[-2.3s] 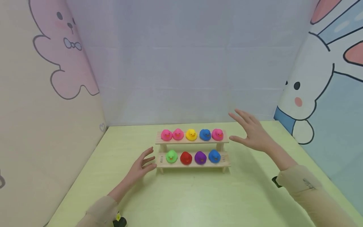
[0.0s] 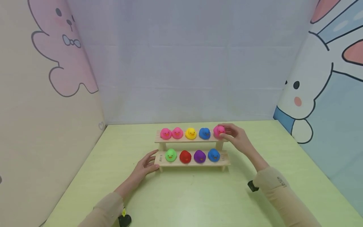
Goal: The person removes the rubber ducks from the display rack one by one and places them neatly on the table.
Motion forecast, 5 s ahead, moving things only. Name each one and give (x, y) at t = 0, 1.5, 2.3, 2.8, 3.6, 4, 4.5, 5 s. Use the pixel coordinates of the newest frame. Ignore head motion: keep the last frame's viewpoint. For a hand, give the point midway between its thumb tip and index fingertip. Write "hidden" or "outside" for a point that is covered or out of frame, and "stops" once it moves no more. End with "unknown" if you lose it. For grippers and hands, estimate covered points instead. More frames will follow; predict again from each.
pink rubber duck: (219, 132) (234, 136) (234, 140) stops
right hand: (219, 130) (234, 135) (234, 139) stops

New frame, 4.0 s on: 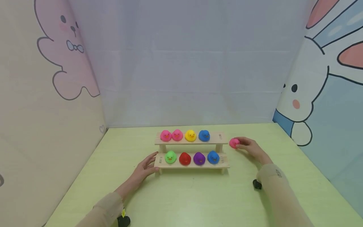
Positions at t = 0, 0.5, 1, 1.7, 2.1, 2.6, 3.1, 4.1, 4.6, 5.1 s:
right hand: (234, 142) (234, 142) (235, 141) (223, 122) (209, 124) (203, 133) stops

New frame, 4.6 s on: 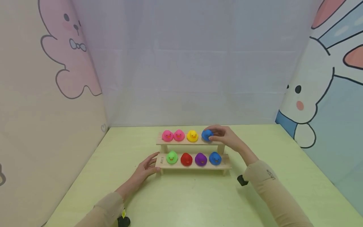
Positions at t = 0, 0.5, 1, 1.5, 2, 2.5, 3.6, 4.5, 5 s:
blue rubber duck: (208, 136) (207, 135) (217, 129) (236, 127) (247, 135) (250, 142) stops
right hand: (206, 134) (205, 134) (216, 128) (235, 127) (246, 134) (250, 141) (249, 143) (249, 143) (250, 135)

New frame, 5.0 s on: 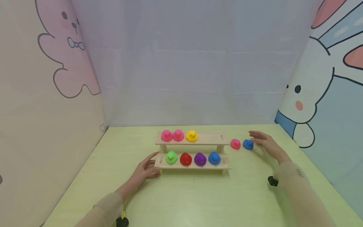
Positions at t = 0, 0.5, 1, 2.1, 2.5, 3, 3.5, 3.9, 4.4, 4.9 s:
yellow rubber duck: (192, 136) (192, 136) (192, 136) (192, 136) (191, 136) (191, 136) (193, 133) (194, 133) (204, 131) (217, 128)
right hand: (249, 135) (238, 117) (214, 114) (191, 132) (191, 134) (191, 135) (191, 132) (193, 132) (204, 131) (217, 128)

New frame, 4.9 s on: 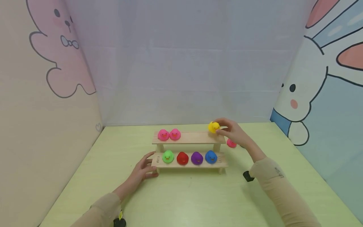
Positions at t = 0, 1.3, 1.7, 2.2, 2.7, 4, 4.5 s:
yellow rubber duck: (214, 127) (252, 126) (256, 130) (259, 140) (258, 143) stops
right hand: (213, 127) (252, 125) (257, 130) (260, 139) (259, 141) (258, 135) (247, 119)

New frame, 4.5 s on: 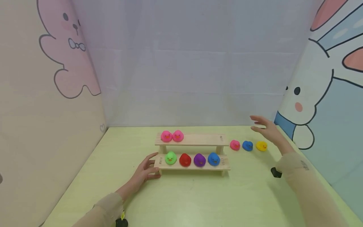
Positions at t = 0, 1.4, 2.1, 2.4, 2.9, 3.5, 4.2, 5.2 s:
pink rubber duck: (178, 136) (178, 136) (178, 136) (178, 136) (178, 135) (179, 136) (192, 130) (225, 130)
right hand: (250, 121) (179, 126) (174, 134) (175, 135) (175, 133) (177, 135) (190, 129) (225, 129)

